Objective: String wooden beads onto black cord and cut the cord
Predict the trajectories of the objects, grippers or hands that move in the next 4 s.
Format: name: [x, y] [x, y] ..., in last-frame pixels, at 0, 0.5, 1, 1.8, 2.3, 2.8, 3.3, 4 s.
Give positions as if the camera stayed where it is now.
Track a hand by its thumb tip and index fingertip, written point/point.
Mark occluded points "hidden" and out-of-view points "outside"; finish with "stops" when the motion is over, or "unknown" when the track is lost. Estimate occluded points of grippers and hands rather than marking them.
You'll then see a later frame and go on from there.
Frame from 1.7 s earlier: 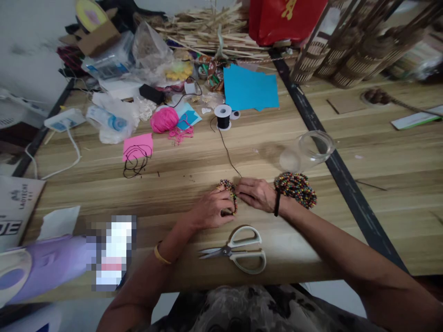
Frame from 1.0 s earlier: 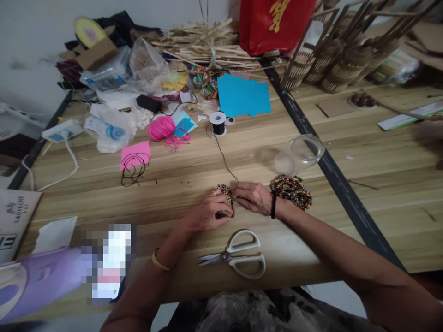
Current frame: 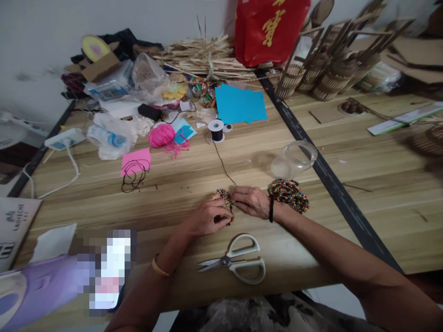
left hand: [232, 219]/[232, 222] [232, 219]/[234, 220] [232, 220]/[234, 220] [228, 216]/[234, 215] [227, 213]/[231, 212] [230, 209]/[230, 207] [231, 210]/[227, 210] [228, 209]/[227, 210]

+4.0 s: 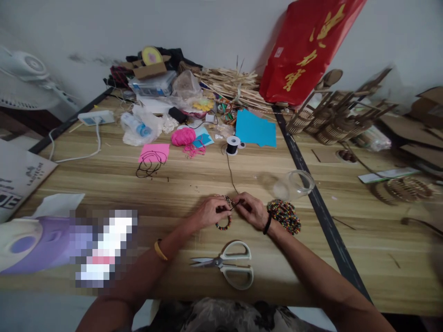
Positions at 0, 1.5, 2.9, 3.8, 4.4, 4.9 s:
black cord strung with multicolored wooden beads: [228, 224] [227, 222] [237, 224] [240, 226] [225, 231] [226, 240]
right hand: [237, 206]/[234, 203] [241, 201]/[239, 198] [228, 211]/[230, 210] [231, 211]/[231, 209] [225, 222]/[226, 224] [223, 225]/[222, 223]

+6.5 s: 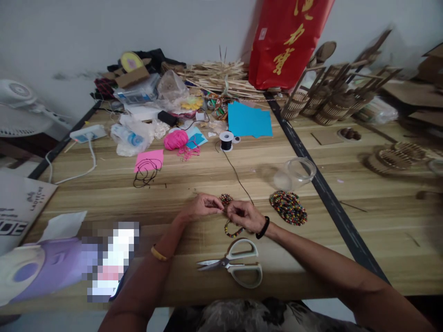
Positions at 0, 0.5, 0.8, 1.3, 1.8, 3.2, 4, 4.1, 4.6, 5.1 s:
left hand: [223, 213]/[223, 211] [223, 215]/[223, 211] [224, 215]/[223, 212] [224, 216]/[223, 212] [223, 216]/[221, 212] [225, 214]/[221, 212] [226, 213]/[223, 212] [225, 210]/[222, 209] [219, 199]/[218, 200] [218, 200]/[220, 199]
right hand: [228, 217]/[230, 219] [229, 218]/[230, 219] [229, 218]/[229, 220] [227, 217]/[228, 219] [227, 218]/[228, 219] [227, 220]/[231, 219] [226, 214]/[229, 215] [226, 213]/[229, 214] [229, 206]/[231, 208] [229, 208]/[230, 205]

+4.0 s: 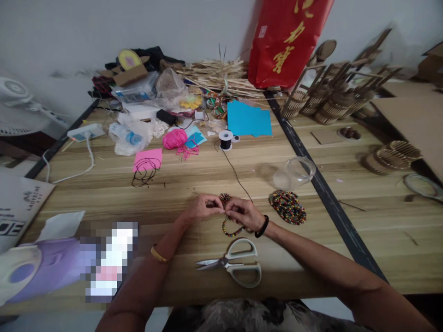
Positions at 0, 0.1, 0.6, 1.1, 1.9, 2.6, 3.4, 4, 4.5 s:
left hand: [225, 212]/[222, 211] [224, 209]/[221, 208] [218, 199]/[217, 200] [217, 200]/[219, 199] [216, 200]/[219, 200] [223, 205]/[221, 202] [225, 210]/[223, 206] stops
right hand: [225, 213]/[228, 215] [225, 213]/[228, 213] [228, 206]/[230, 208] [228, 208]/[229, 205] [228, 208]/[229, 207] [229, 208]/[229, 210] stops

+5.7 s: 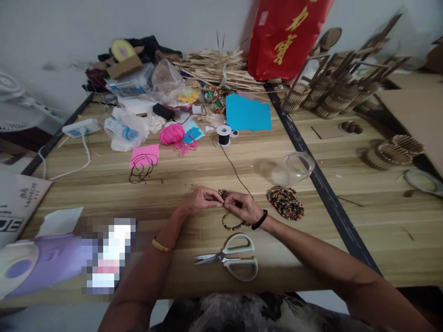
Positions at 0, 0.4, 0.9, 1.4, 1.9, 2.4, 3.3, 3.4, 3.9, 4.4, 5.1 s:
left hand: [222, 207]/[223, 204] [223, 208]/[223, 205] [223, 208]/[222, 204] [223, 208]/[223, 205] [223, 207]/[222, 206] [223, 206]/[223, 205] [217, 195]/[216, 195] [217, 196]/[217, 196] [217, 198]/[218, 198] [217, 196]/[217, 196] [218, 196]/[222, 197]

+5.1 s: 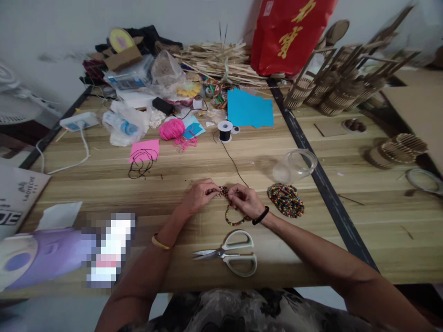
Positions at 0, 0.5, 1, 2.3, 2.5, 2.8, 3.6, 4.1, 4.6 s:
left hand: [218, 193]/[222, 193] [218, 193]/[221, 193] [217, 191]/[219, 191] [216, 191]/[219, 190] [216, 191]/[219, 191] [217, 191]/[219, 191] [225, 200]/[224, 196] stops

